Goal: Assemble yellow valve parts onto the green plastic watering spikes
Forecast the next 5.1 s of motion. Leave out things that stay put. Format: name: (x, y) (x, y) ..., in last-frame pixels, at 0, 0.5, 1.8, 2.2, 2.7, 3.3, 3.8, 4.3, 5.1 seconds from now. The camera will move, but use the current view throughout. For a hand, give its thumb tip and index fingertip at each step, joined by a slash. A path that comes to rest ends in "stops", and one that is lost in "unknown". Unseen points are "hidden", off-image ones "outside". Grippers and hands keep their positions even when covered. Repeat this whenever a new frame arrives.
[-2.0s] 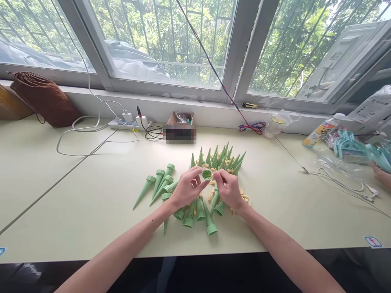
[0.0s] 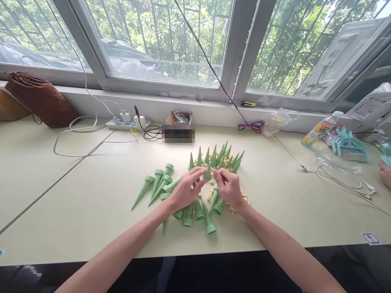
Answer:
left hand: (206, 180)/(213, 170) (207, 177)/(211, 166) (209, 180)/(210, 173) (202, 170)/(204, 178) (202, 168)/(210, 194) (209, 179)/(211, 181) (211, 183)/(215, 172) (210, 183)/(214, 171) (207, 180)/(215, 171)

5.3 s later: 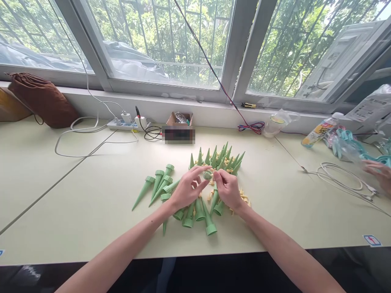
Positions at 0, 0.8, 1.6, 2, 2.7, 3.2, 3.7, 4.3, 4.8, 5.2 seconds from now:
left hand: (209, 180)/(212, 168) (204, 172)/(206, 196) (210, 182)/(212, 177) (209, 178)/(209, 174) (208, 179)/(210, 186) (208, 182)/(213, 174) (206, 171)/(208, 188) (211, 180)/(211, 177) (210, 179)/(212, 168) (209, 178)/(213, 167)
right hand: (215, 173)/(217, 184) (212, 175)/(215, 187) (212, 174)/(219, 187) (220, 172)/(219, 184) (214, 176)/(218, 189) (214, 174)/(217, 186) (216, 175)/(216, 184) (214, 174)/(219, 187) (208, 180)/(215, 189) (206, 185)/(212, 188)

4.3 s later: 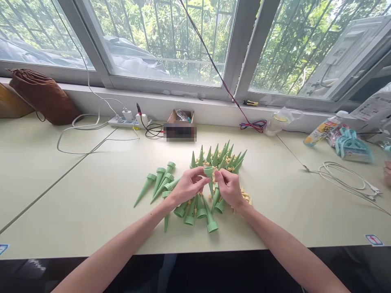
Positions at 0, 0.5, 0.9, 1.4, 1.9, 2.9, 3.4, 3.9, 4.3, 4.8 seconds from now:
green plastic watering spike: (210, 177) (209, 177) (208, 177) (207, 175) (205, 175) (213, 172) (208, 175) (201, 173) stops
yellow valve body: (214, 173) (211, 175) (210, 176) (208, 175) (209, 169) (210, 167) (208, 172) (206, 175) hidden hidden
left hand: (212, 178)/(212, 175) (211, 177)/(213, 166) (210, 175)/(214, 165) (209, 175)/(213, 164) (207, 171)/(207, 163) (207, 170)/(207, 171) (207, 178)/(208, 174) (203, 176)/(200, 183) (207, 174)/(200, 172) (206, 172)/(198, 184)
right hand: (215, 172)/(220, 185) (210, 178)/(216, 187) (207, 183)/(213, 185) (207, 184)/(215, 188) (210, 177)/(212, 172) (214, 174)/(212, 172) (208, 177)/(207, 176) (210, 176)/(207, 174) (212, 177)/(215, 179) (213, 181)/(213, 183)

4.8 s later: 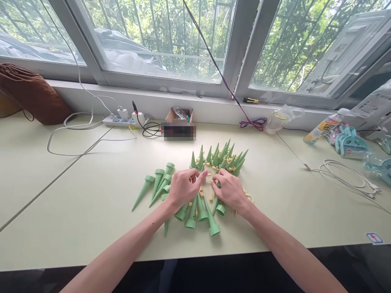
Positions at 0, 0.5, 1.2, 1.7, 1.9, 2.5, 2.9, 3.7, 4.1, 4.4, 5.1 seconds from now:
green plastic watering spike: (201, 174) (201, 174) (201, 174) (201, 174) (201, 173) (201, 169) (197, 165) (200, 167) (202, 167) (202, 167) (204, 169)
yellow valve screw: (213, 181) (212, 179) (212, 173) (210, 175) (209, 175) (205, 177) (209, 177) (215, 171) (211, 172) stops
left hand: (206, 173)/(198, 185) (205, 169)/(199, 176) (204, 168)/(203, 166) (197, 168)/(202, 167) (203, 177)/(204, 169) (202, 174)/(202, 173) (201, 166)/(201, 164) (203, 169)/(205, 161) (205, 171)/(207, 163) stops
right hand: (213, 181)/(213, 183) (212, 179)/(213, 181) (213, 175)/(211, 174) (210, 178)/(208, 174) (210, 179)/(207, 175) (207, 181)/(203, 177) (208, 180)/(206, 176) (216, 174)/(214, 172) (211, 176)/(210, 172) (211, 176)/(209, 173) (212, 174)/(211, 183)

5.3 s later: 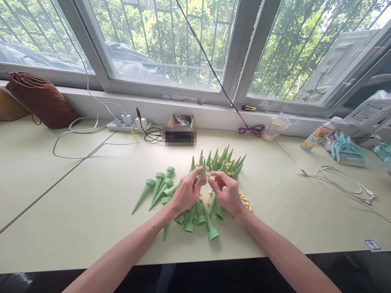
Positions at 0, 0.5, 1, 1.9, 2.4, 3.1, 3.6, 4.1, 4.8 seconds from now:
right hand: (210, 180)/(209, 178) (211, 179)/(209, 182) (210, 181)/(209, 178) (212, 177)/(214, 189) (209, 180)/(210, 177) (210, 180)/(209, 177) (210, 179)/(209, 177) (211, 177)/(213, 187) (211, 179)/(210, 180)

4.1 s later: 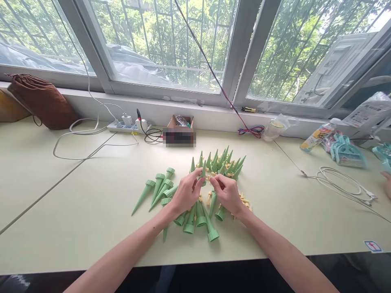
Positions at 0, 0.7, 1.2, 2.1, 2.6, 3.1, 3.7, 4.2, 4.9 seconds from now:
left hand: (205, 179)/(207, 171) (209, 180)/(208, 177) stops
right hand: (211, 178)/(212, 189) (211, 180)/(210, 181) (212, 178)/(215, 189) (211, 179)/(209, 181) stops

